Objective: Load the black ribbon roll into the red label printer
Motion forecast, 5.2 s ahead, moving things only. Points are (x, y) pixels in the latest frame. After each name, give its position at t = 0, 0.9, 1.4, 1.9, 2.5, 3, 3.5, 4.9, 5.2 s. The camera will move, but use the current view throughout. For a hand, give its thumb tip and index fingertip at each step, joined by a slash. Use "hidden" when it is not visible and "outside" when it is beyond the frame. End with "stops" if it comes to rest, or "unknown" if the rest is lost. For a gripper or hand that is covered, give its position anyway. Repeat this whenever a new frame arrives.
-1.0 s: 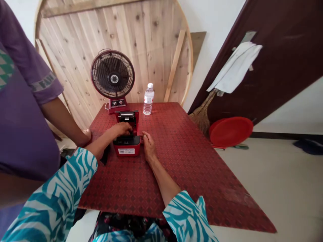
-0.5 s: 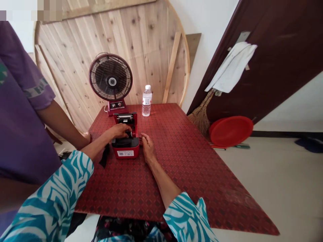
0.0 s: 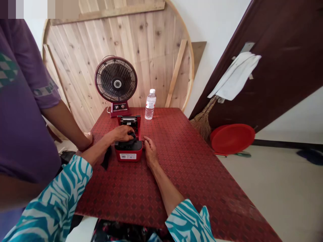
black ribbon roll: (131, 135) (114, 132) stops
black ribbon roll: (108, 153) (108, 153) (106, 144) (105, 140) (129, 135) (131, 137) (127, 138) stops
left hand: (132, 138)/(134, 134) (115, 133)/(114, 129) (108, 147)/(110, 140) (108, 138)/(112, 131) (128, 135)/(131, 131) (128, 140)/(132, 137) (125, 143)/(128, 143) (116, 141)/(116, 138) (117, 142)/(116, 139)
right hand: (145, 141)/(143, 137) (145, 141)/(143, 137) (145, 142)/(143, 138) (145, 141)/(143, 138) (145, 141)/(142, 138) (145, 141)/(143, 138) (143, 118)/(141, 114) (150, 140)/(148, 135) (147, 140)/(144, 136)

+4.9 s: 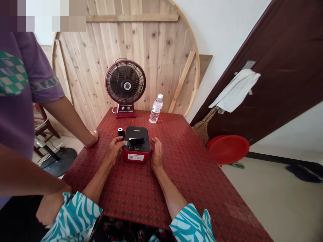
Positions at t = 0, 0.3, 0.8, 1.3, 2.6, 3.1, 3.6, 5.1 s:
black ribbon roll: (121, 132) (121, 132) (121, 132) (121, 132) (121, 132) (121, 132) (121, 132) (144, 134)
black ribbon roll: (139, 138) (139, 138) (139, 138) (139, 138) (143, 135) (120, 130) (127, 147) (127, 147)
left hand: (126, 141)/(124, 138) (126, 142)/(124, 139) (126, 143)/(124, 139) (126, 142)/(124, 138) (135, 137)/(141, 135) (116, 130)/(114, 125) (117, 133)/(115, 129) (143, 137)/(143, 131)

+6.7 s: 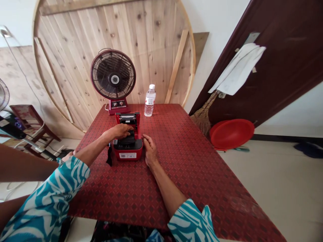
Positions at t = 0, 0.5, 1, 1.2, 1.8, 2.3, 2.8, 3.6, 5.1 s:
left hand: (128, 134)/(134, 132) (128, 137)/(132, 136) (126, 143)/(130, 145) (127, 146)/(129, 144) (126, 152)/(129, 147) (125, 152)/(127, 148) (117, 144)/(120, 140) (108, 147)/(108, 139) (114, 145)/(118, 142)
right hand: (144, 139)/(142, 136) (144, 139)/(142, 136) (145, 126)/(145, 121) (141, 116)/(139, 113) (142, 124)/(139, 120) (142, 131)/(136, 130) (143, 139)/(136, 134) (188, 141)/(188, 138) (143, 144)/(141, 140)

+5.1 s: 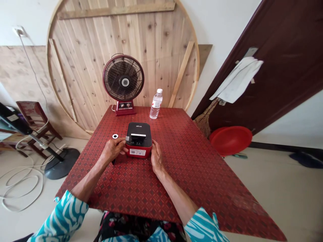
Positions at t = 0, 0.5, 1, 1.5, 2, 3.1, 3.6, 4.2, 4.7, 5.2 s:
black ribbon roll: (138, 136) (138, 136) (138, 136) (138, 136) (138, 136) (141, 132) (134, 119) (120, 129) stops
black ribbon roll: (115, 137) (115, 137) (115, 137) (115, 137) (115, 137) (115, 137) (115, 137) (115, 137) (116, 139) (120, 144)
left hand: (126, 142)/(129, 140) (130, 136)/(128, 138) (131, 139)/(128, 139) (131, 140)/(127, 138) (121, 129)/(123, 128) (138, 135)/(142, 133) (133, 122)/(134, 116) (121, 131)/(119, 127) (116, 145)/(115, 136) (117, 140)/(125, 138)

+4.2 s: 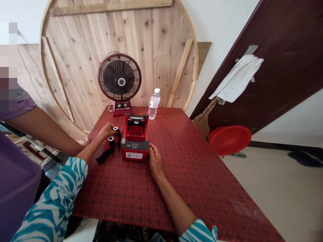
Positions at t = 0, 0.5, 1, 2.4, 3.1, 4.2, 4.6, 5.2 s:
black ribbon roll: (111, 142) (109, 143) (112, 149) (137, 138) (138, 141) stops
left hand: (117, 133)/(115, 129) (111, 147)/(110, 138) (111, 143)/(120, 141) (134, 139)/(138, 139) (133, 143)/(136, 142) (121, 138)/(119, 139) (123, 138)/(119, 142) (124, 139)/(118, 142)
right hand: (150, 148)/(147, 143) (150, 149)/(147, 144) (150, 149)/(147, 144) (150, 148)/(147, 143) (151, 118)/(148, 114) (158, 141)/(154, 136) (153, 141)/(149, 137) (150, 141)/(147, 137)

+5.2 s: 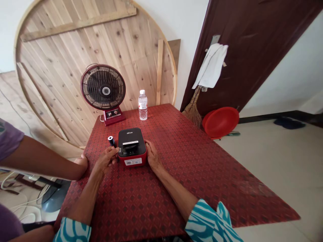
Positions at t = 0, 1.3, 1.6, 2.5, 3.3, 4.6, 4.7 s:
left hand: (120, 148)/(115, 153) (122, 151)/(119, 154) (122, 151)/(119, 154) (124, 154)/(120, 156) (122, 155)/(118, 158) (135, 147)/(139, 142) (136, 146)/(140, 140)
right hand: (147, 144)/(142, 141) (151, 148)/(146, 146) (152, 151)/(147, 149) stops

